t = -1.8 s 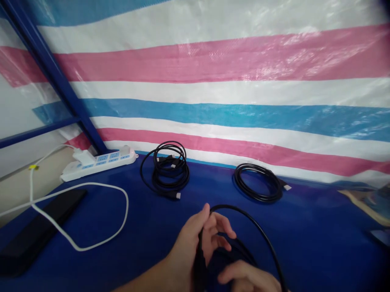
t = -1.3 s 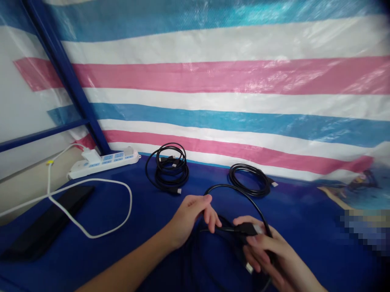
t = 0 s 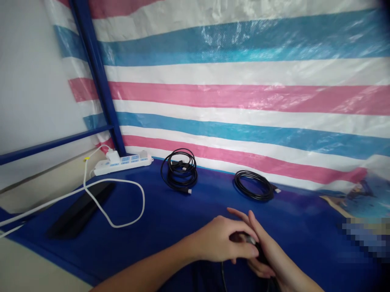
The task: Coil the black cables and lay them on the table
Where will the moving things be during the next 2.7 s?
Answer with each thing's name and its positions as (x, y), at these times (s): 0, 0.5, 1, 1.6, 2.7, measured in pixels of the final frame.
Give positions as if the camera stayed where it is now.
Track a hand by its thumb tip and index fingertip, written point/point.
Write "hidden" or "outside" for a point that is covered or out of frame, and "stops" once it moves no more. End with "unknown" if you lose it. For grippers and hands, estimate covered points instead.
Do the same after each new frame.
black HDMI cable: (247, 258) (241, 238) (238, 231) (240, 223) (245, 227)
left hand: (255, 251)/(258, 244) (239, 210)/(237, 216) (250, 243)/(244, 225) (225, 198)/(231, 195) (219, 195)/(220, 195)
right hand: (245, 212)/(228, 212) (244, 214)/(231, 218) (242, 224)/(239, 232) (246, 214)/(234, 215) (229, 265)/(220, 234)

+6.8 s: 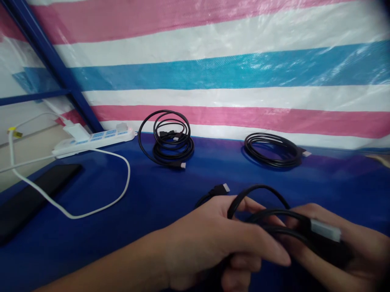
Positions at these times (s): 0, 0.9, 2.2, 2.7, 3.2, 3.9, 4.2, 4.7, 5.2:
black HDMI cable: (280, 227) hidden (289, 229) (272, 223) (281, 240) (261, 258) (263, 237) (267, 230) (264, 233)
left hand: (299, 260)/(281, 224) (233, 207)/(205, 219) (303, 243)/(305, 269) (248, 198)/(244, 185) (304, 263)/(281, 236) (252, 224)/(246, 207) (251, 200)/(232, 241) (216, 182)/(242, 235) (234, 188)/(230, 231)

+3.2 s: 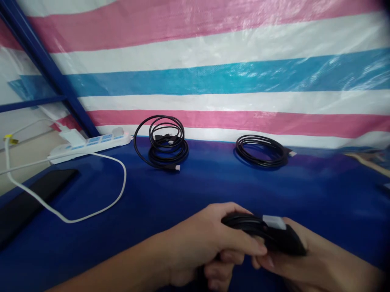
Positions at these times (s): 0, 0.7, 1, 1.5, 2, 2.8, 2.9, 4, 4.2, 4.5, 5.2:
black HDMI cable: (259, 231) (244, 249) (245, 229) (250, 224) (248, 228) (246, 230) (249, 230) (243, 222) (239, 228) (259, 247) (263, 257)
left hand: (274, 248)/(260, 228) (235, 218)/(232, 204) (234, 197)/(217, 234) (206, 183)/(226, 228) (222, 187)/(217, 226) (205, 185)/(209, 214) (206, 183)/(208, 215) (263, 225)/(230, 266) (243, 221)/(210, 272) (252, 232)/(249, 235) (256, 219)/(245, 203)

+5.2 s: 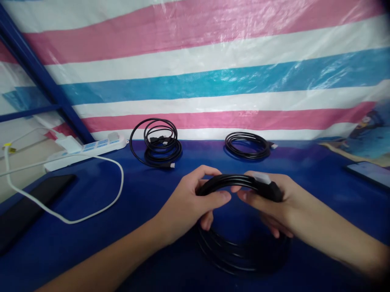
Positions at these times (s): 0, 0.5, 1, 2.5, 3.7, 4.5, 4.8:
black HDMI cable: (243, 223) (223, 156) (222, 168) (238, 143) hidden (238, 144) (241, 142)
left hand: (235, 192)/(228, 183) (218, 141)/(210, 141) (213, 151)/(203, 166) (211, 161)/(215, 166) (210, 163)/(215, 168) (212, 163)/(217, 169) (185, 164)/(188, 163)
right hand: (233, 195)/(236, 201) (224, 148)/(220, 147) (221, 158)/(217, 160) (236, 145)/(240, 146) unknown

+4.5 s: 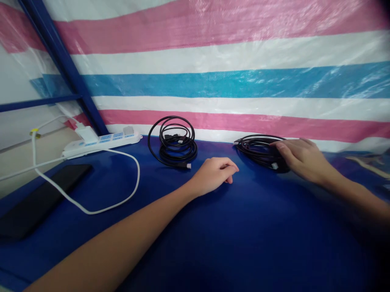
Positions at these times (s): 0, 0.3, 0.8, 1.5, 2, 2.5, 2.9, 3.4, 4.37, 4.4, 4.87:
black HDMI cable: (172, 140) (172, 140) (167, 142) (183, 162) (219, 207) (221, 192) (211, 167) (222, 189) (250, 209) (251, 212) (258, 214)
left hand: (236, 169)/(239, 175) (207, 167)/(209, 166) (199, 175)/(185, 178) (258, 182)/(250, 184) (209, 167)/(222, 142) (257, 203)/(253, 182) (229, 165)/(218, 154) (269, 196)/(254, 230) (285, 228)/(278, 239) (287, 232)/(276, 242) (293, 227)/(281, 252)
right hand: (275, 149)/(269, 149) (247, 193)/(235, 180) (244, 191)/(234, 183) (228, 208)/(215, 178) (250, 186)/(238, 165) (255, 207)/(228, 178) (242, 197)/(231, 192) (271, 207)/(252, 206) (259, 203)/(252, 212) (260, 203)/(251, 212) (257, 215)/(237, 199)

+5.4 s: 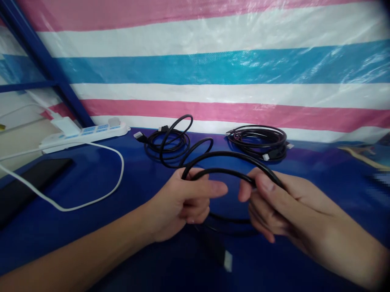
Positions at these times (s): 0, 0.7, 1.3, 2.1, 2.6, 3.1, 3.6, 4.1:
black HDMI cable: (222, 187) (228, 145) (234, 147) (286, 146) (242, 177) (239, 204) (244, 214) (251, 191)
left hand: (228, 183)/(188, 191) (170, 119)/(168, 159) (179, 128)/(193, 160) (320, 234)/(268, 186) (234, 171)/(241, 173) (261, 207)/(261, 215) (268, 212)/(263, 238) (242, 175)/(243, 173)

